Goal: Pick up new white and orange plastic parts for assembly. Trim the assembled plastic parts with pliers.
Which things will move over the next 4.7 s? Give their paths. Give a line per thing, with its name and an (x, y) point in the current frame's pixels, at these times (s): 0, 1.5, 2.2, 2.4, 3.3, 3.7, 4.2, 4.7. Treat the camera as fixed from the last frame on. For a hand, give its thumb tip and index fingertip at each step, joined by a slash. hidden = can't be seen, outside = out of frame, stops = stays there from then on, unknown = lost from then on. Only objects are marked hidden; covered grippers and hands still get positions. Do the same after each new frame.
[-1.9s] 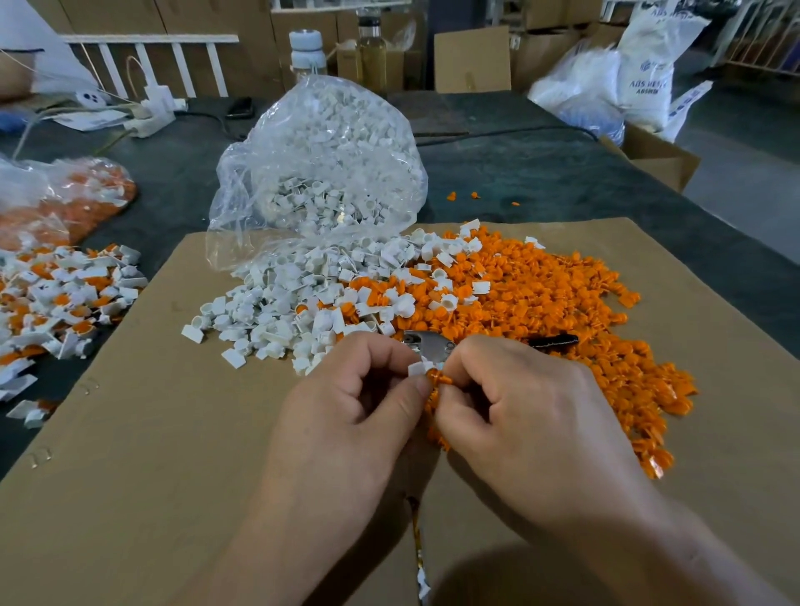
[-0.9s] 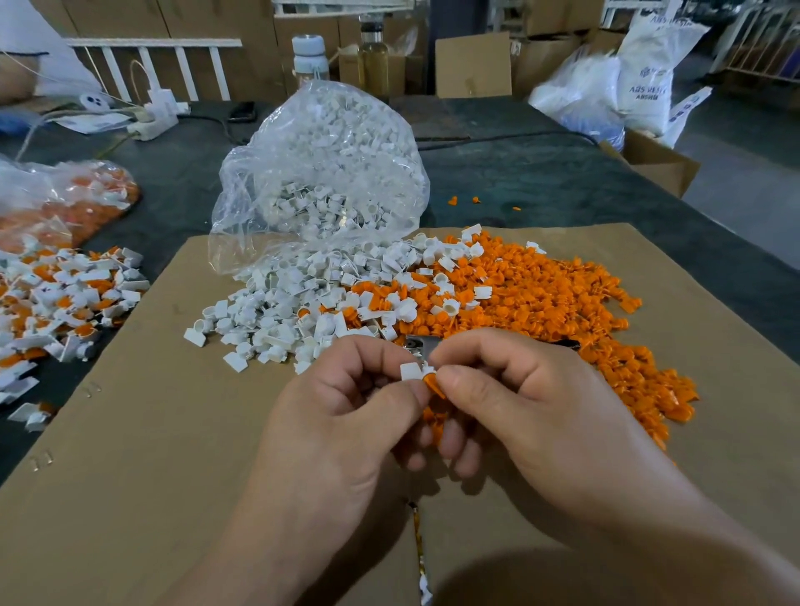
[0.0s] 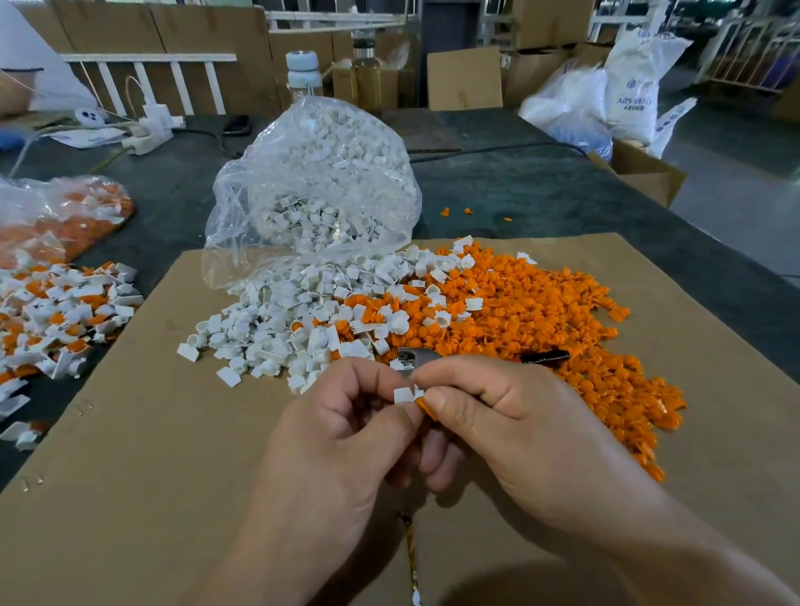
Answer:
red-handled pliers with taped grip: (422, 357) (440, 360) (428, 375) (428, 376) (428, 383) (427, 386) (440, 378) (425, 366)
white and orange plastic clip: (412, 397) (338, 350) (346, 346) (350, 346) (364, 350) (360, 349) (384, 386) (417, 392)
left hand: (430, 408)/(417, 406) (360, 375)/(342, 362) (363, 369)/(348, 360) (373, 365)/(351, 359) (358, 362)/(361, 368) (348, 354)/(356, 364) (376, 385)/(381, 404) (408, 371)/(411, 371)
right hand: (428, 390)/(398, 396) (468, 403)/(456, 349) (460, 429)/(439, 363) (462, 429)/(438, 366) (446, 421)/(453, 417) (445, 428)/(473, 437) (433, 419)/(448, 354) (431, 384)/(439, 404)

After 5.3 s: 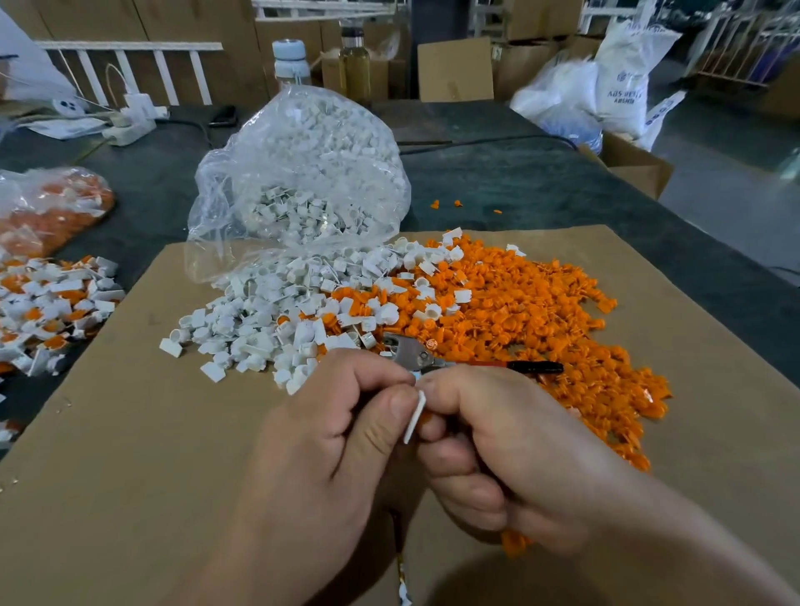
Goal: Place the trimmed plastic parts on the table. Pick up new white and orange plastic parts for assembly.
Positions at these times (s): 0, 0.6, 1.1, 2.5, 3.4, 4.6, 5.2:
white and orange plastic clip: (415, 415) (403, 399) (208, 299) hidden hidden hidden hidden
small white plastic part: hidden hidden hidden hidden (344, 410) (382, 368) (381, 367)
left hand: (406, 394)/(417, 389) (397, 378)/(401, 389) (206, 299)/(232, 308) (291, 409)/(302, 371) (353, 414)/(352, 411) (382, 381)/(387, 352) (382, 384)/(386, 347)
right hand: (414, 401)/(438, 434) (407, 377)/(419, 436) (425, 377)/(422, 403) (408, 430)/(387, 401) (410, 408)/(400, 395) (421, 373)/(399, 366) (422, 400)/(404, 376)

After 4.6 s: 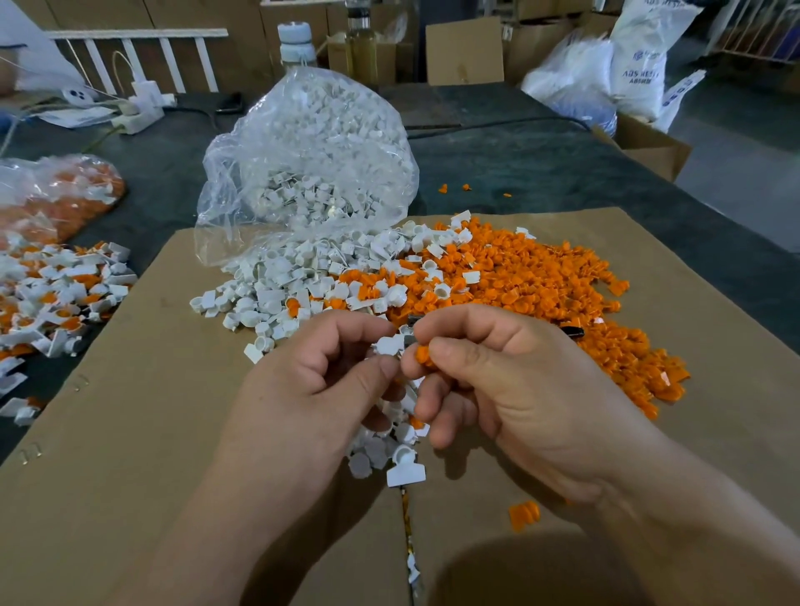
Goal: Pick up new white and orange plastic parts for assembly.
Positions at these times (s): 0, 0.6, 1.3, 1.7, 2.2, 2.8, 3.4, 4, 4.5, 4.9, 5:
small white plastic part: (390, 345) (388, 342) (396, 355) (400, 357) (411, 356) (411, 355) (397, 346) (398, 348) (403, 339) (400, 351) (389, 347)
small orange plastic part: (424, 355) (426, 356) (421, 342) (429, 333) (435, 322) (431, 322) (414, 342) (416, 346) (416, 353) (430, 346) (426, 346)
left hand: (390, 358)/(394, 329) (390, 358)/(394, 323) (403, 366)/(406, 327) (404, 366)/(396, 333) (389, 355)/(396, 327) (406, 369)/(399, 341) (386, 356)/(385, 327) (413, 353)/(394, 331) (395, 357)/(394, 340) (402, 363)/(384, 357) (382, 350)/(381, 365)
right hand: (429, 350)/(407, 342) (429, 375)/(411, 351) (425, 349)/(405, 338) (445, 330)/(423, 322) (449, 326)/(428, 319) (448, 324)/(430, 312) (420, 345)/(412, 340) (422, 345)/(415, 348) (423, 354)/(421, 357) (438, 340)/(443, 354) (439, 342)/(438, 354)

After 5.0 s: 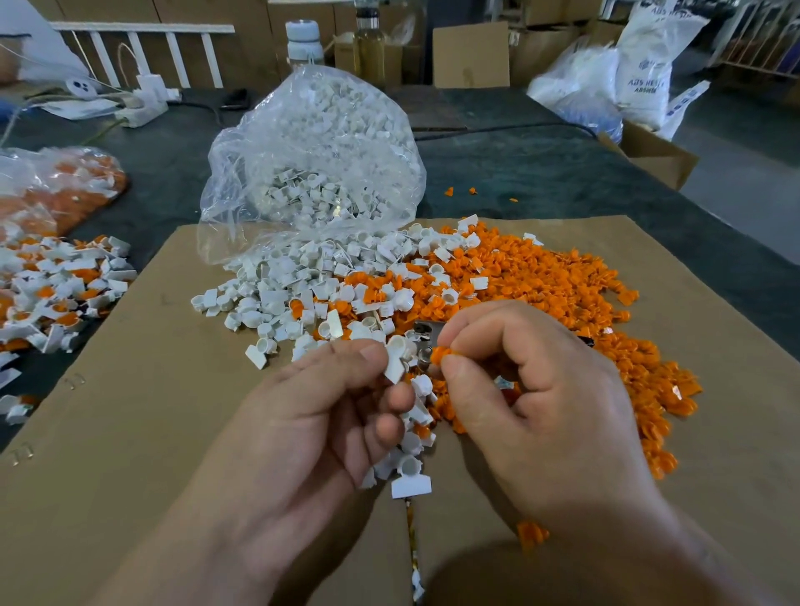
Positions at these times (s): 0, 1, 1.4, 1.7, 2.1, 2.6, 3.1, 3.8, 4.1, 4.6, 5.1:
red-handled pliers with taped grip: (428, 335) (428, 335) (428, 335) (428, 335) (428, 335) (428, 335) (428, 335) (428, 335) (428, 335) (428, 335) (461, 351)
small white plastic part: (399, 355) (396, 360) (411, 376) (411, 377) (411, 380) (404, 365) (410, 373) (401, 363) (407, 362) (404, 357) (387, 357)
small orange plastic part: (439, 356) (426, 351) (429, 368) (426, 374) (427, 369) (420, 366) (422, 369) (416, 366) (416, 369) (414, 364) (396, 361)
left hand: (391, 358)/(391, 374) (380, 348)/(387, 382) (378, 378)/(404, 399) unknown
right hand: (452, 352)/(451, 364) (435, 352)/(430, 349) (429, 366)/(435, 378) (428, 371)/(433, 384) (435, 361)/(432, 374) (428, 366)/(426, 373) (421, 373)/(431, 388) (422, 378)/(420, 396) (420, 376)/(418, 392) (418, 374)/(405, 364) (472, 349)/(463, 297)

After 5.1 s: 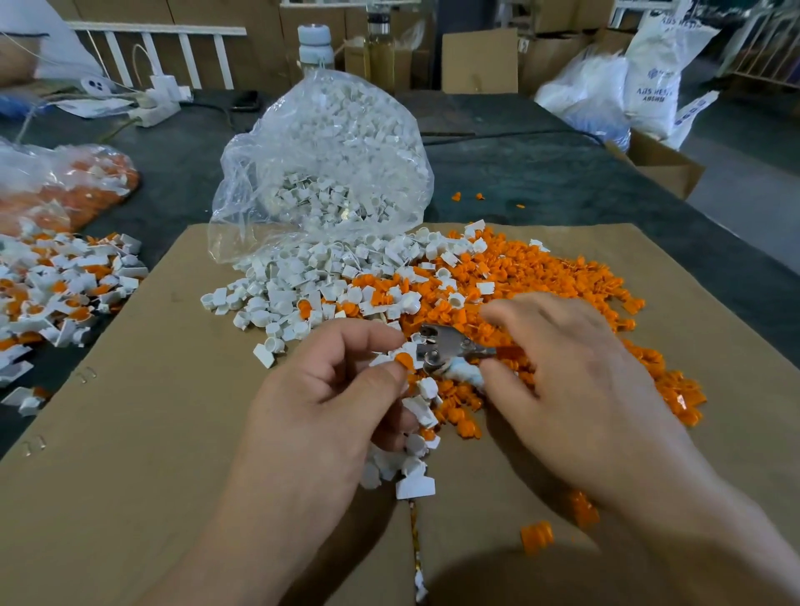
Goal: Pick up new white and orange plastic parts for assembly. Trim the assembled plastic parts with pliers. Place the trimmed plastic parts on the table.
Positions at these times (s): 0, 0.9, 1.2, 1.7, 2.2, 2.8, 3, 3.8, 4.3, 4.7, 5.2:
red-handled pliers with taped grip: (468, 355) (450, 340) (440, 350) (441, 354) (438, 367) (436, 362) (440, 363) (438, 367) (443, 363) (472, 355) (472, 355)
small white plastic part: (395, 359) (351, 324) (357, 325) (359, 328) (367, 333) (364, 332) (370, 333) (372, 331) (401, 375) (409, 375) (426, 390)
small orange plastic part: (404, 362) (352, 325) (357, 328) (359, 331) (365, 336) (364, 335) (370, 337) (370, 333) (401, 375) (421, 374) (439, 374)
left hand: (391, 364)/(405, 341) (353, 343)/(358, 322) (356, 338)/(358, 320) (357, 342)/(363, 323) (364, 344)/(367, 325) (356, 350)/(372, 326) (358, 350)/(374, 326) (354, 342)/(370, 318) (397, 372)/(408, 366) (420, 371)/(439, 358) (408, 378)/(410, 345)
right hand: (479, 353)/(471, 301) (477, 385)/(463, 343) (480, 409)/(447, 347) (483, 413)/(447, 336) (488, 419)/(443, 348) (478, 412)/(441, 347) (473, 406)/(441, 353) (454, 409)/(477, 412) (435, 405)/(455, 336) (430, 380)/(439, 394) (430, 377)/(445, 402)

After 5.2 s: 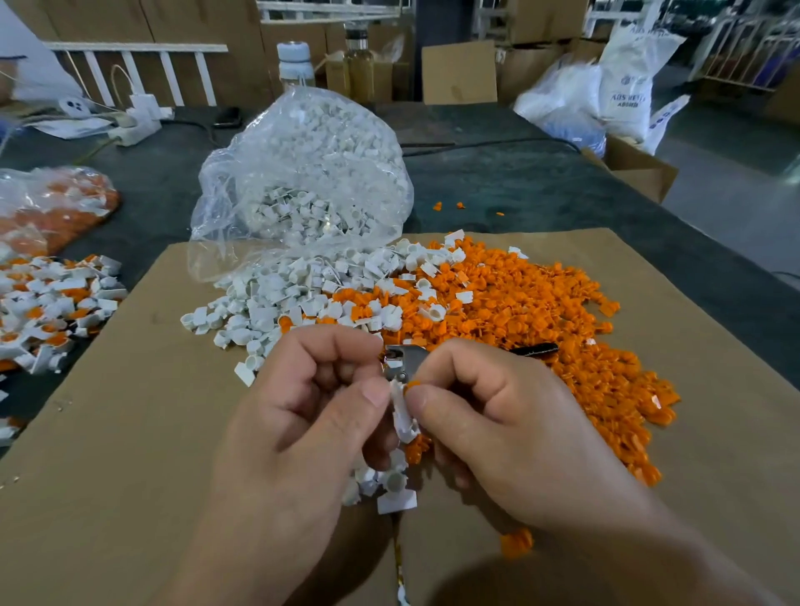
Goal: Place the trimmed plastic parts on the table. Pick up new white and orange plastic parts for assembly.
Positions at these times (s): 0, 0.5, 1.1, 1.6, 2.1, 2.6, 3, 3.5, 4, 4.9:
small white plastic part: hidden hidden hidden hidden hidden hidden (404, 402) (401, 383) (337, 365) (378, 385)
left hand: (380, 395)/(382, 361) (385, 371)/(401, 386) (391, 371)/(394, 383) (408, 384)/(409, 394) (191, 282)/(212, 290) (382, 488)/(343, 441) (380, 436)/(354, 405) (401, 399)/(397, 398) (343, 368)/(347, 383) (371, 382)/(372, 392)
right hand: (403, 392)/(418, 416) (406, 391)/(427, 416) (396, 390)/(401, 406) (404, 364)/(424, 439) (340, 509)/(385, 441) (365, 457)/(403, 449) (383, 410)/(396, 409) (405, 378)/(381, 407) (424, 422)/(432, 377) (388, 447)/(427, 441)

